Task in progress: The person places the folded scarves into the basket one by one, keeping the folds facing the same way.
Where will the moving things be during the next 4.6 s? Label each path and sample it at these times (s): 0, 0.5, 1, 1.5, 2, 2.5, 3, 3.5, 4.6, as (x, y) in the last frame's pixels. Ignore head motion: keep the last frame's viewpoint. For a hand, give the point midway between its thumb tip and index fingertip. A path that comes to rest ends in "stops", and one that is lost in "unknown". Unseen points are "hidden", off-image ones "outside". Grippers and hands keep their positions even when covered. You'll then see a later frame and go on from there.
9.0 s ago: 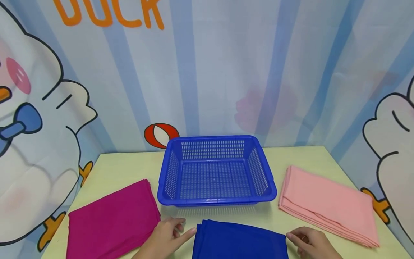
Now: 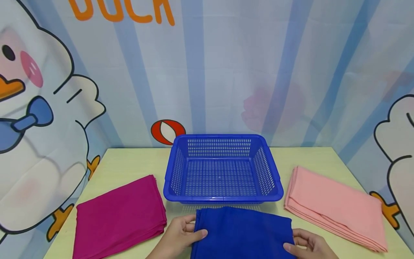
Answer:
folded blue scarf: (243, 240) (243, 237) (242, 231) (239, 223) (237, 217) (234, 211) (230, 202) (227, 194) (226, 179)
left hand: (207, 216) (205, 212) (202, 203) (200, 192) (198, 187) (194, 179) (191, 172) (188, 165) (189, 153)
right hand: (275, 230) (276, 225) (275, 214) (274, 203) (272, 197) (270, 189) (266, 180) (261, 170) (258, 158)

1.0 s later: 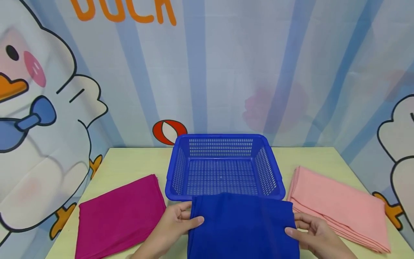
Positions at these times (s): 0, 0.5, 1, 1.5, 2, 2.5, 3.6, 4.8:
folded blue scarf: (243, 231) (241, 223) (239, 217) (235, 211) (232, 202) (229, 194) (227, 179) (224, 162)
left hand: (204, 202) (202, 192) (200, 187) (195, 179) (192, 172) (190, 164) (190, 153) (190, 141)
right hand: (276, 214) (275, 203) (274, 197) (272, 189) (268, 180) (262, 170) (260, 158) (257, 145)

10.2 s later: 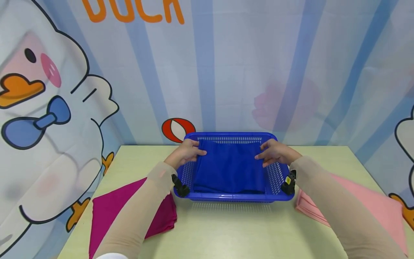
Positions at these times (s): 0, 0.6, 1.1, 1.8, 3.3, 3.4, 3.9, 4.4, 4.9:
left hand: (203, 147) (204, 149) (204, 150) (204, 151) (207, 139) (207, 139) (206, 139) (202, 140) (199, 143)
right hand: (254, 151) (252, 153) (250, 153) (249, 156) (248, 152) (248, 152) (244, 151) (239, 152) (235, 155)

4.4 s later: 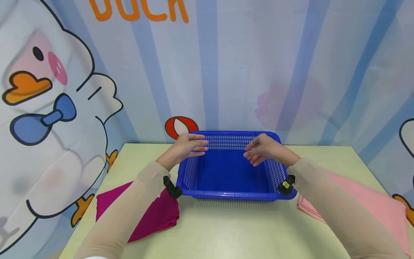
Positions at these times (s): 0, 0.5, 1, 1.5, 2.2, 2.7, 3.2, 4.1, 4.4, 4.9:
left hand: (205, 138) (202, 141) (196, 143) (193, 145) (184, 148) (174, 151) (167, 157) (149, 169) (143, 172) (135, 176)
right hand: (241, 151) (238, 155) (233, 161) (228, 167) (212, 180) (199, 189) (190, 204) (176, 205) (173, 205) (172, 199)

